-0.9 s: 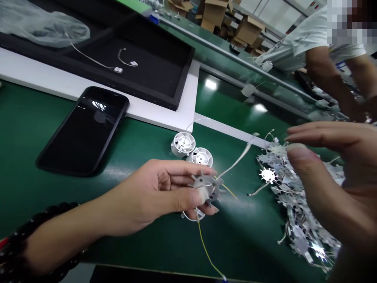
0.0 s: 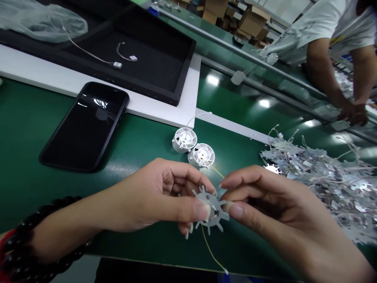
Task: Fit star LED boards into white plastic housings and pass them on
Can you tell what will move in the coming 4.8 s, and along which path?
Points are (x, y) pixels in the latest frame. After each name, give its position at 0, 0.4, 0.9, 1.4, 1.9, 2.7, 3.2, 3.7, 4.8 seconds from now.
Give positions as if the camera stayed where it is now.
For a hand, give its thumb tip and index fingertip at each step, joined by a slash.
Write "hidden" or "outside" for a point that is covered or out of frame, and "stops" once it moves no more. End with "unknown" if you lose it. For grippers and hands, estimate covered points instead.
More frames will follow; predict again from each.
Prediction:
star LED board: (211, 209) (215, 202) (224, 228) (207, 209) (202, 206) (195, 207) (197, 222) stops
round white plastic housing: hidden hidden (198, 205) (199, 208) (198, 207) (195, 208) (196, 220) stops
round white plastic housing: (202, 156) (202, 156) (202, 156) (202, 156) (202, 156) (202, 156) (202, 156) (212, 157) (199, 177)
left hand: (206, 215)/(218, 200) (206, 201)/(216, 183) (189, 215)/(217, 191) (212, 235)/(214, 197) (199, 221)/(209, 199) (195, 213)/(208, 199) (193, 184)/(202, 178) (183, 176)/(202, 168) (193, 186)/(195, 185)
right hand: (218, 200)/(214, 192) (217, 208)/(223, 230) (227, 227)/(241, 250) (217, 212)/(219, 234) (206, 211)/(227, 238) (220, 213)/(206, 210) (235, 186)/(232, 182) (222, 174)/(216, 172) (212, 180)/(211, 190)

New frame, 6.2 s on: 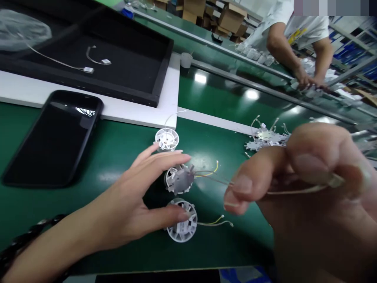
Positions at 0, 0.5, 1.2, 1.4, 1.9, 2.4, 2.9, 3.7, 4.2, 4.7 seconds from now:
star LED board: (181, 179) (173, 172) (178, 177) (177, 187) (178, 189) (181, 174) (180, 180) stops
left hand: (185, 203)/(188, 160) (163, 172)/(177, 167) (174, 172)/(187, 156) (179, 179)/(184, 180) (180, 184)/(186, 184) (181, 189)/(188, 155) (179, 188)/(179, 165) (177, 185)/(184, 169) (175, 187)/(187, 172) (172, 185)/(185, 181)

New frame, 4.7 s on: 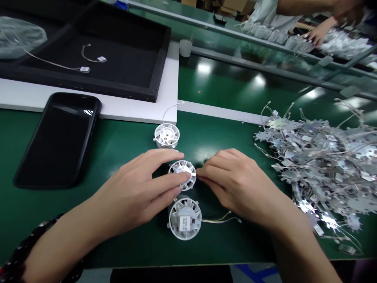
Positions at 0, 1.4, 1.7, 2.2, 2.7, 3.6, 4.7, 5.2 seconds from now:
star LED board: (183, 175) (233, 128) stops
star LED board: hidden hidden hidden hidden (260, 111) (174, 169) (169, 178) (167, 174)
round white plastic housing: (182, 175) (230, 131) stops
round white plastic housing: (167, 136) (179, 176) (181, 176) (179, 175) (171, 154) (167, 151) stops
left hand: (174, 183)/(188, 178) (182, 189)/(185, 163) (183, 192)/(188, 169) (177, 189)/(186, 170) (167, 172)/(182, 153) (174, 182)/(183, 172) (176, 182)/(162, 178) (171, 171)/(173, 163)
right hand: (204, 174)/(196, 178) (193, 162)/(193, 169) (189, 158)/(198, 171) (263, 123)/(258, 127) (290, 105)/(270, 106) (184, 176)/(177, 169) (175, 187)/(180, 198) (178, 176)/(182, 189)

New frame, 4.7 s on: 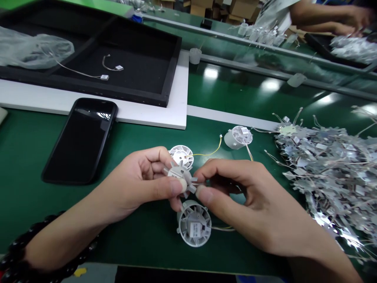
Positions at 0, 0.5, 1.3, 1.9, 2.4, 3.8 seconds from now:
star LED board: (182, 179) (180, 176) (182, 156) (180, 156) (180, 156) (215, 140)
round white plastic housing: (181, 157) (181, 157) (181, 158) (180, 158) (180, 157) (214, 142)
left hand: (190, 183)/(175, 179) (185, 173)/(186, 166) (173, 159)/(183, 142) (184, 167)/(179, 148) (182, 169)/(179, 145) (172, 186)/(188, 169)
right hand: (188, 188)/(192, 200) (190, 178)/(194, 191) (190, 151)/(199, 164) (190, 151)/(198, 161) (190, 152)/(198, 161) (206, 151)/(212, 126)

